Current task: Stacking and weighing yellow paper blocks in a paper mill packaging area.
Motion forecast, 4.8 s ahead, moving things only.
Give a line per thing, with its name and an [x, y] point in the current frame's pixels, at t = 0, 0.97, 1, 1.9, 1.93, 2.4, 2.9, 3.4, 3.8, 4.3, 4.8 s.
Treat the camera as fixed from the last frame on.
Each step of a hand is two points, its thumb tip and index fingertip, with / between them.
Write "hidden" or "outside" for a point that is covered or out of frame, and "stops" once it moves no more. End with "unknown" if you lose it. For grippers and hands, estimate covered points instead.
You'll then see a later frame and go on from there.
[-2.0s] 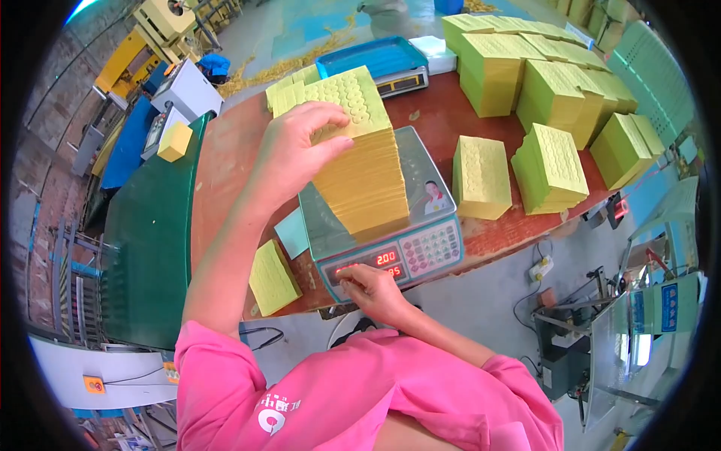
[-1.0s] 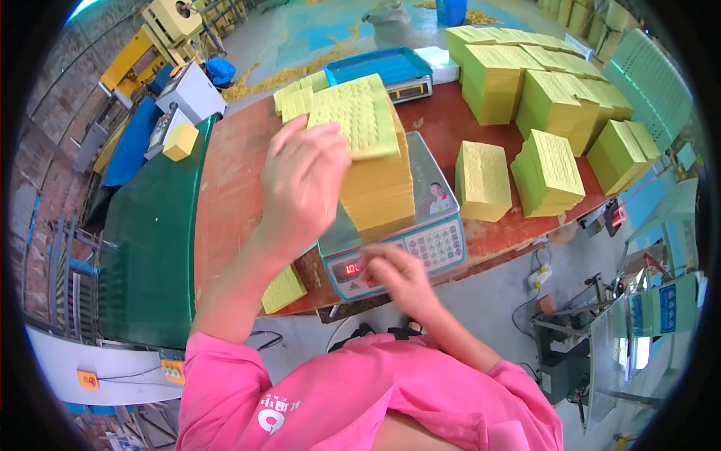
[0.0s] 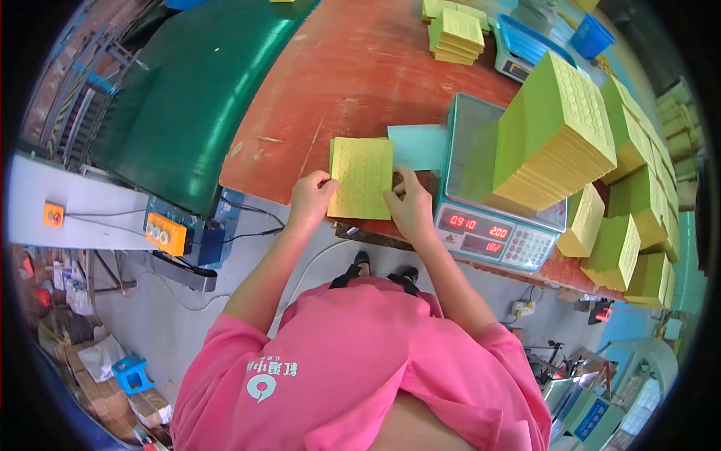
tall yellow paper block: [550, 135] [550, 135] [550, 135] [542, 159] [541, 157] [512, 172] [304, 100] [283, 92] [290, 81] [293, 68] [307, 65]
left hand: [335, 184]/[332, 184] [327, 171]/[322, 154] [329, 163]/[321, 145] [553, 118]/[535, 122] [552, 119]/[534, 122] [518, 126]/[509, 130] [252, 134]/[269, 122] [236, 103]/[245, 97] [238, 75]/[252, 79] [227, 79]/[240, 77] [276, 58]/[261, 54]
right hand: [388, 195]/[397, 170] [395, 198]/[406, 176] [402, 201]/[413, 180] [532, 237]/[534, 218] [529, 243]/[531, 223] [527, 240]/[514, 233] [367, 82]/[375, 94] [326, 68]/[336, 84] [332, 51]/[327, 62] [352, 44]/[348, 45] [326, 45]/[346, 25]

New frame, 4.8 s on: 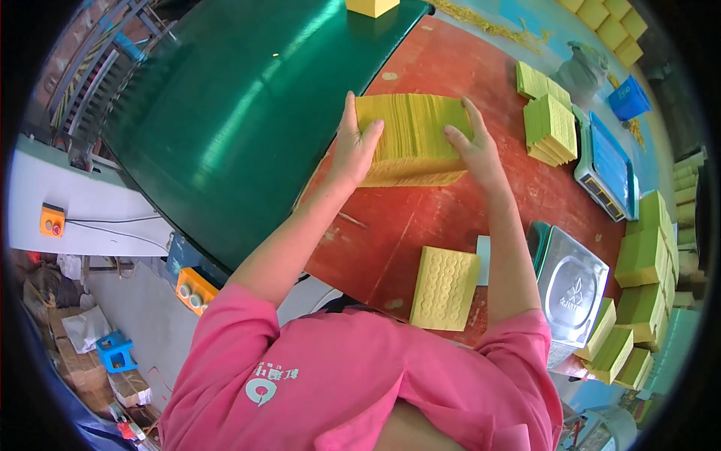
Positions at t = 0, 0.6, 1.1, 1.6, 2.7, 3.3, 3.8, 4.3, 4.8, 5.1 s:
tall yellow paper block: [411, 139] [414, 139] [416, 154] [405, 153] [401, 148] [560, 245] [603, 398] [600, 410] [620, 361] [622, 367]
left hand: [380, 122]/[351, 98] [362, 116]/[368, 105] [332, 128]/[351, 122] [346, 139]/[359, 141] [346, 123]/[360, 129] [529, 185]/[536, 156] [620, 404]/[640, 364] [614, 408]/[610, 400] [633, 354]/[628, 349] [627, 365]/[621, 357]
right hand: [446, 128]/[466, 101] [475, 129]/[458, 117] [501, 156]/[476, 143] [473, 147]/[453, 149] [456, 141]/[444, 135] [583, 262]/[570, 235] [583, 401]/[586, 382] [578, 420]/[583, 407] [612, 359]/[610, 351] [599, 382]/[600, 377]

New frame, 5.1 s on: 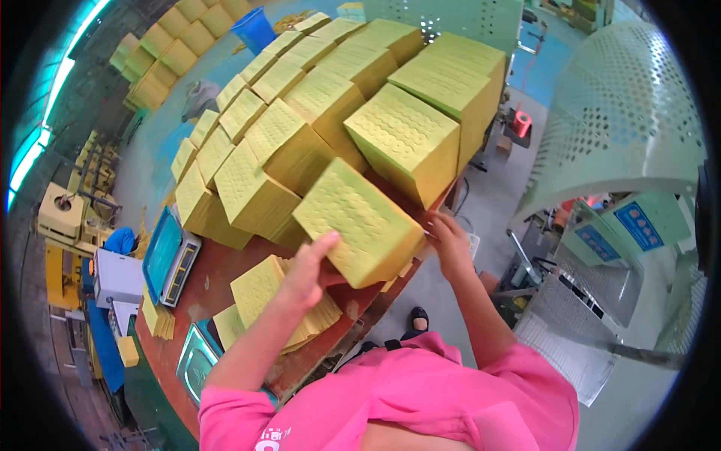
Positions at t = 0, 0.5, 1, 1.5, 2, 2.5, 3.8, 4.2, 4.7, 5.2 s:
tall yellow paper block: [358, 223] [365, 195] [368, 201] stops
medium yellow paper block: [128, 351] [128, 351] [128, 351] [128, 351] [128, 351] [128, 351] [128, 351] [130, 350] [142, 357] [171, 405]
left hand: [332, 232]/[340, 225] [338, 196]/[348, 195] [305, 262]/[321, 240] [235, 432]/[236, 411] [232, 441]/[227, 440] [234, 436]/[229, 434] [118, 358]/[123, 356] [127, 353]/[130, 350] [142, 357]/[144, 348] [173, 409]/[171, 397]
right hand: [436, 221]/[428, 217] [396, 244]/[399, 242] [400, 293]/[400, 299] [297, 409]/[298, 408] [258, 444]/[260, 443] [235, 434]/[220, 423] [193, 427]/[184, 422] [188, 430]/[187, 425] [196, 428]/[189, 423] [195, 434]/[194, 434]

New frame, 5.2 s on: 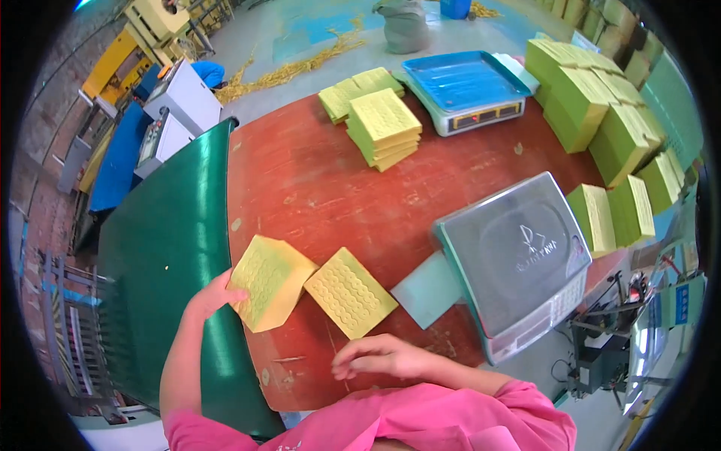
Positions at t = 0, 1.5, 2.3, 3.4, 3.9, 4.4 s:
medium yellow paper block: [593, 219] [593, 219] [591, 230] [600, 270] [619, 287] [553, 285]
left hand: [245, 291]/[245, 266] [591, 206]/[574, 193] [586, 229]/[563, 223] [594, 293]/[572, 286] [608, 318]/[595, 291] [288, 321]/[247, 290]
right hand: [353, 366]/[337, 365] [557, 345]/[548, 345] [604, 251]/[597, 237] [613, 285]/[604, 269] [632, 284]/[614, 275] [602, 286]/[579, 278]

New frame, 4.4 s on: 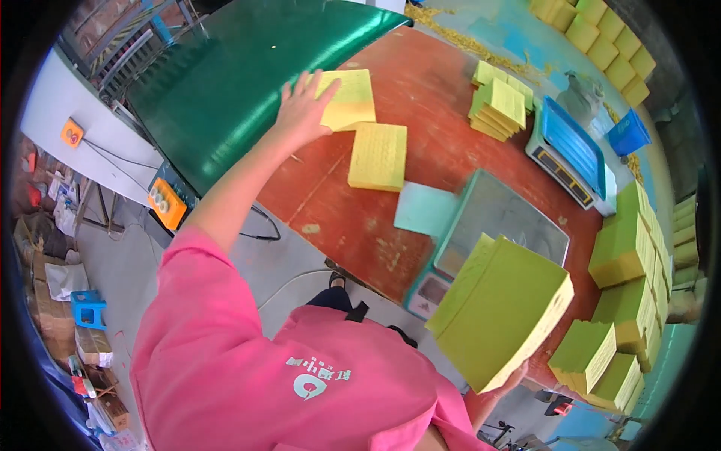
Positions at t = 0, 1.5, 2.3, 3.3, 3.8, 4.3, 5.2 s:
medium yellow paper block: [499, 312] [360, 70] [336, 80] [322, 73] [318, 75] [340, 73] [342, 75]
left hand: [325, 126]/[333, 79] [334, 69]/[343, 80] [316, 80]/[326, 80] [304, 56]/[311, 63] [303, 59]/[310, 64] [319, 42]/[325, 54] [319, 93]/[319, 84]
right hand: [529, 360]/[518, 335] [407, 66]/[393, 72] [340, 63]/[345, 74] [335, 56]/[339, 72] [339, 47]/[336, 69] [353, 59]/[357, 71] [362, 63]/[361, 69]

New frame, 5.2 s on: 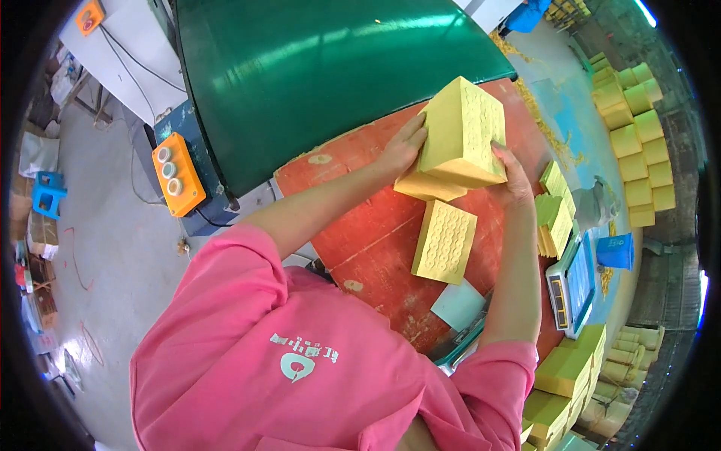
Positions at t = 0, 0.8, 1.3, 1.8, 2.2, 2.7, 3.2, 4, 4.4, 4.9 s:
short yellow paper stack: [444, 241] [444, 241] [444, 241] [444, 241] [444, 241] [448, 243] [409, 267] [363, 293] [426, 259] [452, 139]
medium yellow paper block: [463, 132] [433, 106] [467, 117] [526, 394] [495, 407] [488, 402] [501, 412] stops
left hand: [425, 129]/[424, 112] [411, 128]/[412, 113] [419, 113]/[415, 98] [486, 289]/[498, 256] [430, 290]/[430, 276] [428, 236]/[427, 218] [416, 253]/[435, 236] [334, 316]/[338, 298] [392, 282]/[404, 252] [436, 142]/[424, 150]
right hand: [496, 144]/[483, 137] [472, 128]/[457, 135] [506, 153]/[487, 128] [525, 439]/[536, 406] [494, 430]/[494, 419] [489, 419]/[488, 410] [424, 372]/[440, 356] [371, 335]/[388, 320] [437, 295]/[438, 275] [473, 157]/[465, 162]

